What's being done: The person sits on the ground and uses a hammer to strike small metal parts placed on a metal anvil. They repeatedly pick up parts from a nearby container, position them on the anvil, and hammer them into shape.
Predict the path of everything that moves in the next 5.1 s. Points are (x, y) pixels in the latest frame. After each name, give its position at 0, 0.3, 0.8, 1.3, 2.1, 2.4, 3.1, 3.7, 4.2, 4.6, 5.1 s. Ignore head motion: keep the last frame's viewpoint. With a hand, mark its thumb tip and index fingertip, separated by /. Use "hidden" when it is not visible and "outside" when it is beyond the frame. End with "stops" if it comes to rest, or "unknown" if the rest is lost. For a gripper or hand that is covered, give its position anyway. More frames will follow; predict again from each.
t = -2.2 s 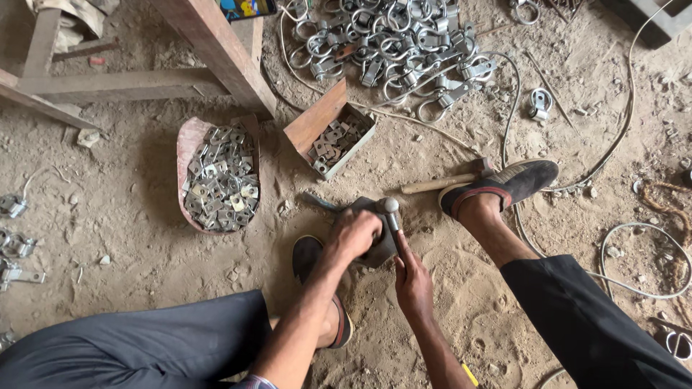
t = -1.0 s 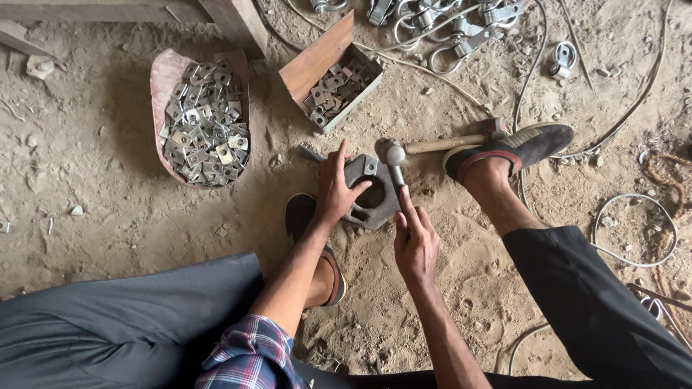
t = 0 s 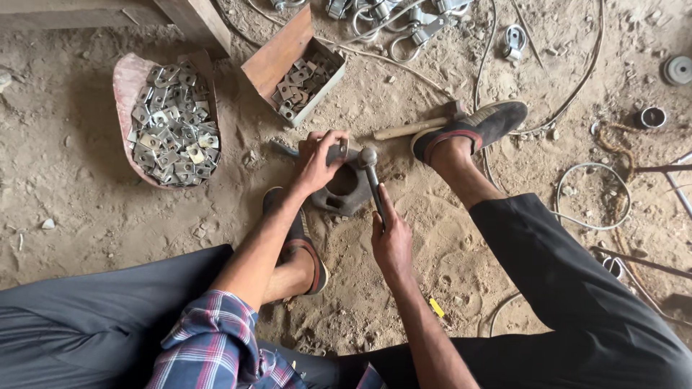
ball-peen hammer with metal neck: (374, 182) (372, 179) (372, 183) (372, 178) (364, 178) (367, 174) (358, 171) (360, 171) (357, 174) (369, 179) (368, 178)
small bent metal bracket with hole: (339, 150) (344, 153) (336, 154) (339, 157) (335, 159) (338, 159) (335, 159) (336, 159) (336, 159) (311, 137) (306, 127)
left hand: (344, 161)/(343, 142) (346, 165)/(346, 139) (341, 164)/(340, 138) (344, 169)/(342, 145) (345, 171)/(341, 147) (346, 171)/(340, 147) (346, 179)/(317, 124) (347, 180)/(313, 125) (345, 174)/(335, 137) (325, 144)/(315, 126) (331, 133)/(316, 111)
right hand: (375, 214)/(384, 185) (373, 212)/(383, 182) (372, 214)/(382, 185) (375, 207)/(379, 182) (372, 204)/(372, 181) (373, 206)/(372, 185) (366, 202)/(366, 177) (366, 204)/(367, 178) (360, 201)/(362, 176) (373, 210)/(377, 186) (371, 209)/(376, 185)

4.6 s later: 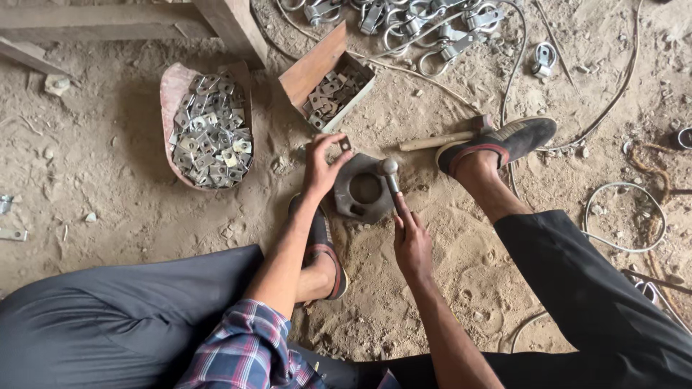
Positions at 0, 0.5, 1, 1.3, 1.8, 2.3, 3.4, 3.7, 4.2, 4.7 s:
ball-peen hammer with metal neck: (395, 188) (394, 188) (396, 186) (389, 183) (366, 181) (366, 180) (379, 182) (379, 182) (377, 184) (382, 181)
small bent metal bracket with hole: (341, 146) (338, 136) (352, 164) (351, 166) (344, 169) (345, 167) (338, 161) (338, 149) hidden hidden
left hand: (354, 153)/(344, 135) (361, 142)/(347, 121) (358, 173)/(351, 154) (359, 176)/(347, 153) (355, 174)/(348, 155) (355, 173)/(349, 154) (347, 160)/(345, 155) (341, 148)/(340, 142) (346, 146)/(343, 140) (323, 82)/(317, 71)
right hand: (397, 219)/(402, 196) (395, 218)/(401, 195) (397, 217)/(404, 193) (394, 212)/(397, 188) (373, 210)/(371, 186) (373, 210)/(370, 186) (384, 211)/(383, 186) (383, 212)/(383, 187) (382, 214)/(383, 187) (387, 213)/(388, 190)

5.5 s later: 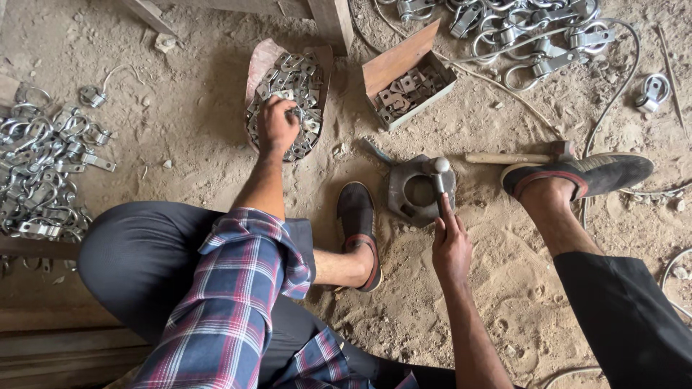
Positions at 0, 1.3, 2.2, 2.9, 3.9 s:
ball-peen hammer with metal neck: (441, 187) (446, 177) (447, 179) (441, 177) (438, 168)
small bent metal bracket with hole: (293, 113) (413, 132) (404, 159) stops
left hand: (289, 115)/(293, 107) (425, 131)/(415, 122) (414, 168)/(411, 146) stops
right hand: (440, 219)/(448, 198) (442, 207)/(450, 183) (443, 208)/(451, 184) (441, 208)/(447, 184) (438, 199)/(444, 176)

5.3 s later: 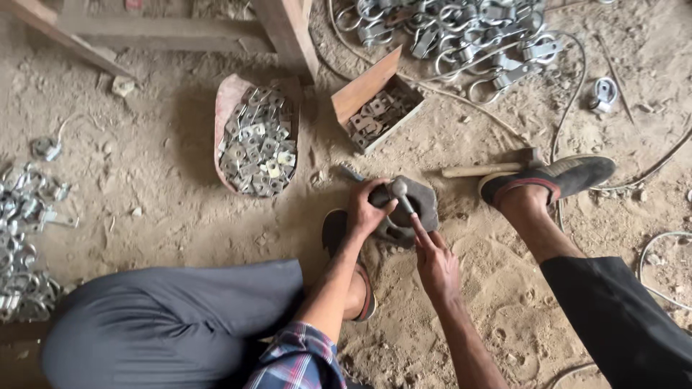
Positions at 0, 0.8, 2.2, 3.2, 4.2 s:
ball-peen hammer with metal neck: (409, 209) (430, 214) stops
small bent metal bracket with hole: (382, 193) (387, 191) (397, 187) stops
left hand: (396, 202)/(387, 183) (397, 198)/(385, 183) (399, 200)/(398, 174) (401, 202)/(391, 173) (405, 199)/(395, 177)
right hand: (418, 239)/(416, 215) (431, 244)/(436, 222) (429, 247)/(434, 228) (430, 247)/(434, 227) (430, 245)/(436, 223)

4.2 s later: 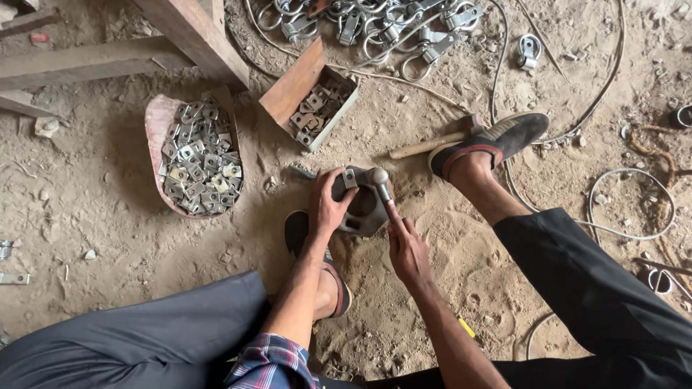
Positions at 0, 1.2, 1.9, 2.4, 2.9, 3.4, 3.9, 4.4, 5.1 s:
ball-peen hammer with metal neck: (386, 198) (385, 190) (363, 197) (385, 198) (384, 201) (386, 197) (378, 189) (368, 191) (369, 193)
right hand: (391, 227)/(393, 205) (390, 218)/(391, 197) (374, 225)/(371, 202) (389, 229)/(391, 207) (391, 231)/(391, 207) (392, 227)/(394, 203) (385, 220)/(385, 197) (380, 219)/(376, 196) (382, 221)/(377, 200)

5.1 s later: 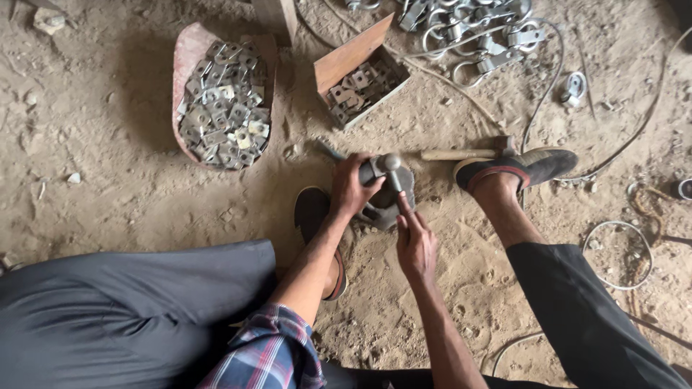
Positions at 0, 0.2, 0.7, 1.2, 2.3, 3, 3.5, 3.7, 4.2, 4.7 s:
ball-peen hammer with metal neck: (397, 185) (403, 183) (410, 180) (407, 187) (401, 191) stops
left hand: (382, 178)/(372, 152) (379, 180)/(374, 149) (375, 171)/(374, 155) (360, 169)/(363, 144) stops

